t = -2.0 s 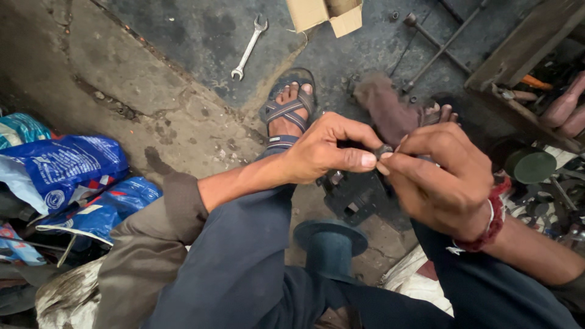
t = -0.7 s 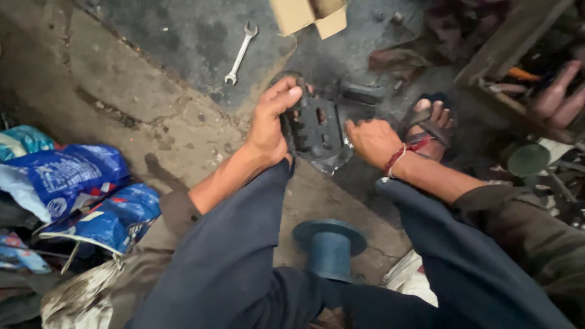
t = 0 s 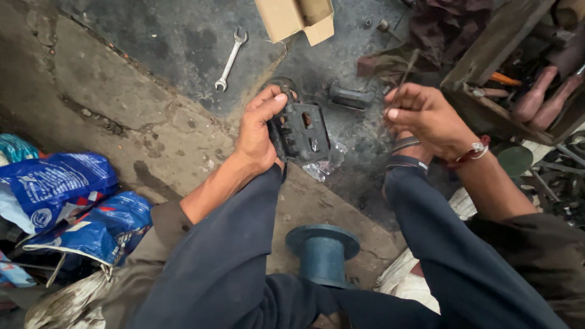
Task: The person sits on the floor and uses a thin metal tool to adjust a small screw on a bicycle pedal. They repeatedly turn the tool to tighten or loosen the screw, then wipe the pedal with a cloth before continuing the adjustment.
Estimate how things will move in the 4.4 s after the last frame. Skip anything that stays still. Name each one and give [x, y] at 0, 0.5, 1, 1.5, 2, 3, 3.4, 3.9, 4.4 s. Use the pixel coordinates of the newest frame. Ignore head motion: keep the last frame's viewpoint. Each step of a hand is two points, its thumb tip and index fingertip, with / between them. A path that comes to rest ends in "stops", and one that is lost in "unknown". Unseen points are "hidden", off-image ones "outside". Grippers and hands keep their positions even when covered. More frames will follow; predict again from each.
black bicycle pedal: [300, 130] [310, 150] [338, 178] [342, 179] [342, 176] [343, 181] [344, 184] [336, 194] [336, 197]
thin metal rod tool: [402, 82] [396, 100] [460, 158] [441, 175] [435, 204] [436, 224] [436, 227] [464, 179] [445, 213]
left hand: [283, 98]/[288, 98] [311, 118]/[312, 115] [346, 157]/[357, 144] [353, 163]/[363, 147] [353, 168]/[360, 145] [353, 173]/[359, 151] [355, 175]/[363, 158] [344, 174]/[358, 165] [346, 183]/[359, 173]
right hand: [391, 111]/[389, 101] [396, 112]/[392, 105] [436, 156]/[442, 141] [408, 168]/[445, 158] [374, 172]/[410, 168] [368, 177]/[400, 191] [368, 177]/[400, 194] [411, 167]/[404, 146] [412, 213]/[400, 186]

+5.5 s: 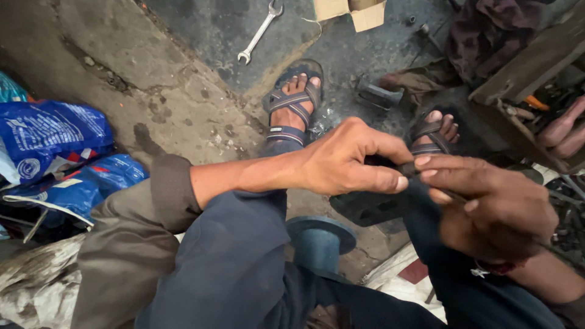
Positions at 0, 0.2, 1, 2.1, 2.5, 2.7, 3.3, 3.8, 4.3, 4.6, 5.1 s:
black bicycle pedal: [373, 196] [371, 194] [377, 192] [376, 192] [375, 198] [369, 200] [368, 202] [368, 195] [373, 184] stops
thin metal rod tool: [498, 221] [495, 223] [493, 240] [466, 252] [502, 221] [498, 223] [493, 238] [489, 238] [483, 254] [479, 254] [478, 255]
left hand: [398, 184]/[407, 168] [398, 184]/[407, 168] [400, 188]/[411, 168] [399, 181]/[408, 165] [398, 188]/[410, 175] [390, 182]/[400, 175] [396, 198]/[399, 174] stops
right hand: [438, 197]/[478, 207] [433, 191]/[481, 216] [419, 191]/[459, 208] [416, 185]/[450, 217] [457, 208]/[448, 188] [452, 208]/[454, 191] [441, 230]/[467, 214] [424, 206]/[476, 212] [419, 216]/[456, 223] [416, 209]/[451, 220] [415, 218]/[447, 226]

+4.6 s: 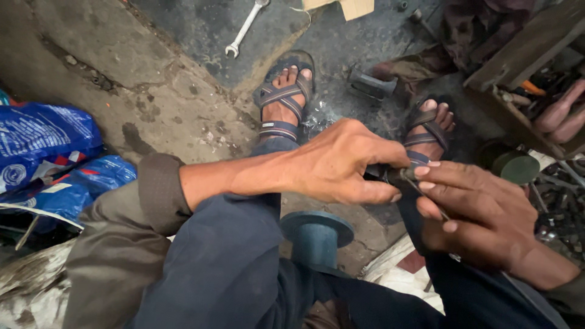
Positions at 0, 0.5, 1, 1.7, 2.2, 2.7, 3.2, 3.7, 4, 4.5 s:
black bicycle pedal: [373, 178] [374, 178] [374, 176] [377, 168] stops
thin metal rod tool: [480, 250] [479, 252] [468, 248] [476, 245] [481, 231] [492, 224] [483, 232] [477, 234] [475, 235] [475, 229]
left hand: [391, 194]/[407, 168] [392, 194]/[406, 166] [392, 195]/[408, 164] [397, 184]/[401, 157] [396, 180]/[399, 154] [397, 180]/[402, 152] [393, 179]/[393, 155] [392, 175]/[391, 153] [390, 174]/[388, 154] [387, 173]/[386, 153]
right hand: [414, 204]/[451, 216] [413, 213]/[447, 222] [406, 199]/[447, 218] [416, 205]/[454, 213] [416, 184]/[459, 200] [428, 187]/[471, 199] [416, 178]/[455, 196] [407, 179]/[438, 201] [402, 178]/[428, 194] [408, 174]/[436, 201]

